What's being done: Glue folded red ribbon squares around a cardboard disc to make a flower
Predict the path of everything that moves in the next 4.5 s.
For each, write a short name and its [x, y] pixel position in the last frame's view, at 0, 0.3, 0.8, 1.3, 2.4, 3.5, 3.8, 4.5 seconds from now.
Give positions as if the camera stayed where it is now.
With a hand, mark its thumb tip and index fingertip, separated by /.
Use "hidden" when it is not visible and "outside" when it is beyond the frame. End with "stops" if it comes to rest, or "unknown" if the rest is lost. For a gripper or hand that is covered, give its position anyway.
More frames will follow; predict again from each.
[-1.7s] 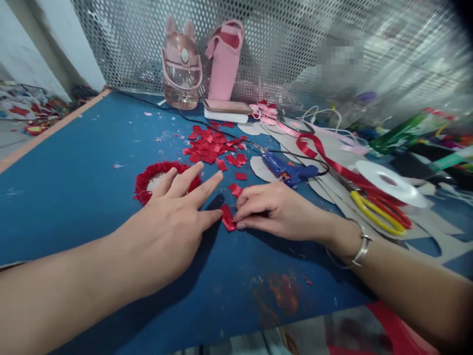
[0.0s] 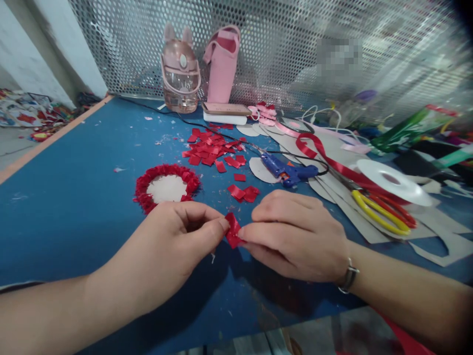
red ribbon square: [233, 230] [236, 230] [234, 213] [234, 224] [236, 213] stops
left hand: [235, 221]/[226, 247] [239, 229]/[231, 258] [241, 229]/[238, 229] [225, 223]/[227, 209] [225, 223]/[226, 194] [232, 219]/[239, 212] [232, 212]/[236, 211] [234, 215]/[235, 222]
right hand: [243, 235]/[240, 239] [238, 229]/[247, 231] [236, 213]/[248, 198] [239, 221]/[241, 200] [236, 209]/[239, 187] [237, 218]/[243, 199] [235, 229]/[240, 196] [236, 216]/[234, 198]

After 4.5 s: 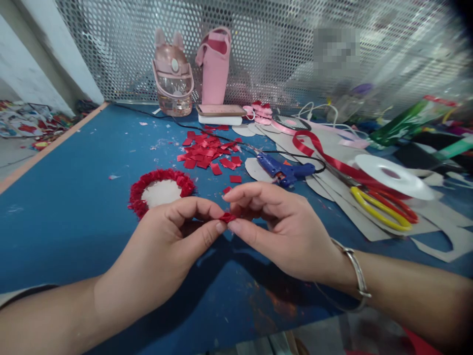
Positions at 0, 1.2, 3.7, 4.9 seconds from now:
blue hot glue gun: [280, 170] [279, 170] [290, 175] [277, 163]
red ribbon square: [228, 218] [165, 167] hidden [192, 224]
left hand: [226, 220]/[227, 226] [162, 169]/[162, 176] unknown
right hand: [228, 221]/[225, 203] [303, 168]/[279, 157] [288, 181]/[275, 167] [197, 220]/[196, 226]

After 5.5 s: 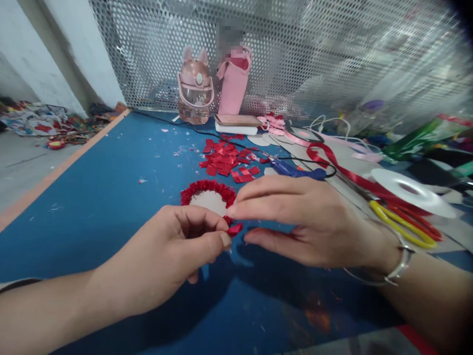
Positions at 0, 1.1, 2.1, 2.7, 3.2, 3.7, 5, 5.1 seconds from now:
cardboard disc with red ribbon petals: [208, 203] [210, 201] [210, 200] [239, 190] [235, 193] [237, 196] [243, 205] [243, 204]
red ribbon square: [234, 230] [237, 215] hidden hidden hidden hidden hidden hidden
left hand: [233, 237]/[231, 248] [224, 229]/[238, 223] [214, 223]/[231, 205] [235, 203]/[241, 187] [259, 171]/[251, 141] [279, 194]/[247, 152] [237, 189]/[237, 182] [234, 186]/[231, 175]
right hand: [248, 225]/[230, 214] [248, 209]/[249, 217] [255, 199]/[236, 178] [267, 194]/[262, 197] [281, 249]/[286, 217] [281, 221]/[270, 227] [269, 191]/[267, 180] [268, 191]/[265, 180]

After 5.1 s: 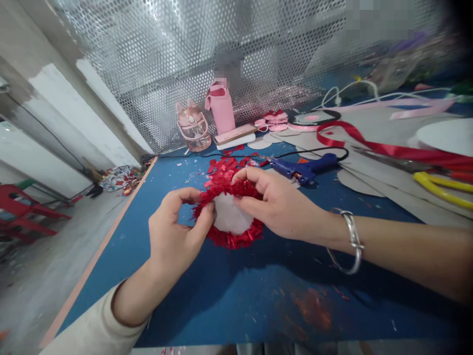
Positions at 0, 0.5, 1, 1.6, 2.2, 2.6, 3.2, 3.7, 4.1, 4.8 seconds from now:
cardboard disc with red ribbon petals: [230, 213] [230, 214] [225, 212] [221, 214] [208, 230] [185, 225] stops
blue hot glue gun: [299, 171] [299, 171] [299, 171] [299, 171] [299, 171] [295, 170] [304, 167] [282, 207] [280, 207] [277, 204]
red ribbon square: hidden hidden hidden hidden [251, 209] [248, 212] [243, 228] stops
left hand: [208, 203]/[201, 196] [207, 205]/[184, 174] [211, 209]/[170, 167] [204, 204]/[181, 168] [218, 208]/[221, 193] [255, 227]/[249, 212] [243, 250]/[237, 214] [243, 251]/[238, 222] stops
right hand: [233, 201]/[231, 192] [236, 205]/[229, 194] [231, 200]/[231, 192] [226, 203]/[228, 195] [293, 147]/[284, 148] [330, 167]/[293, 167] [306, 178]/[303, 180] [285, 219]/[283, 214] [282, 218]/[292, 220] [281, 215]/[267, 202]

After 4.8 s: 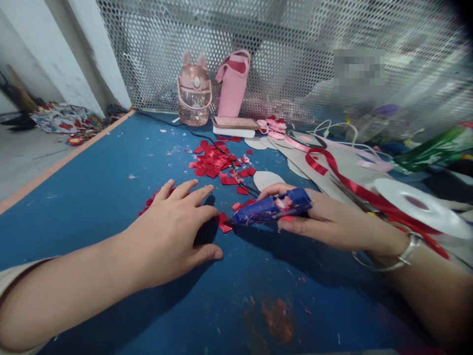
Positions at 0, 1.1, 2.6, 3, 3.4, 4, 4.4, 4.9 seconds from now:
blue hot glue gun: [271, 208] [270, 209] [294, 187] [292, 193] [276, 175] [288, 188] [298, 186] [298, 186]
left hand: [220, 250]/[218, 217] [220, 249]/[218, 216] [214, 219]/[223, 222] stops
right hand: [274, 220]/[258, 203] [272, 223]/[258, 205] [308, 196]/[285, 179] [289, 201]/[268, 191] [284, 202]/[264, 196] [299, 187]/[285, 184] [240, 227]/[233, 224] [234, 219]/[233, 223]

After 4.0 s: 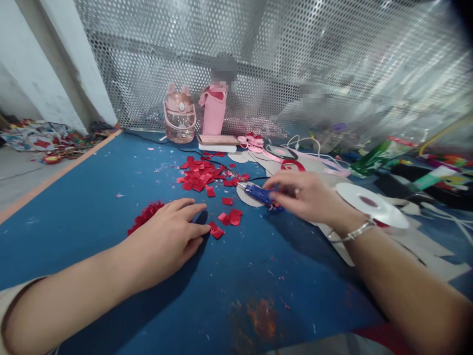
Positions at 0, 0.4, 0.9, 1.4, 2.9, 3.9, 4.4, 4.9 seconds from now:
red ribbon square: [216, 230] [215, 229] [215, 229] [227, 216] [231, 224] [227, 232] [234, 241] [239, 217]
left hand: [200, 231]/[211, 233] [202, 232]/[211, 233] [201, 231]/[213, 229] [214, 212]/[218, 231] [224, 242]/[223, 225] [229, 230]/[215, 206] [233, 239]/[226, 218] [188, 172]/[186, 156]
right hand: [274, 194]/[263, 193] [225, 235]/[220, 232] [220, 228]/[219, 232] [237, 222]/[237, 228] [237, 231]/[235, 208] [235, 230]/[234, 212] [243, 245]/[239, 218] [244, 217]/[247, 192]

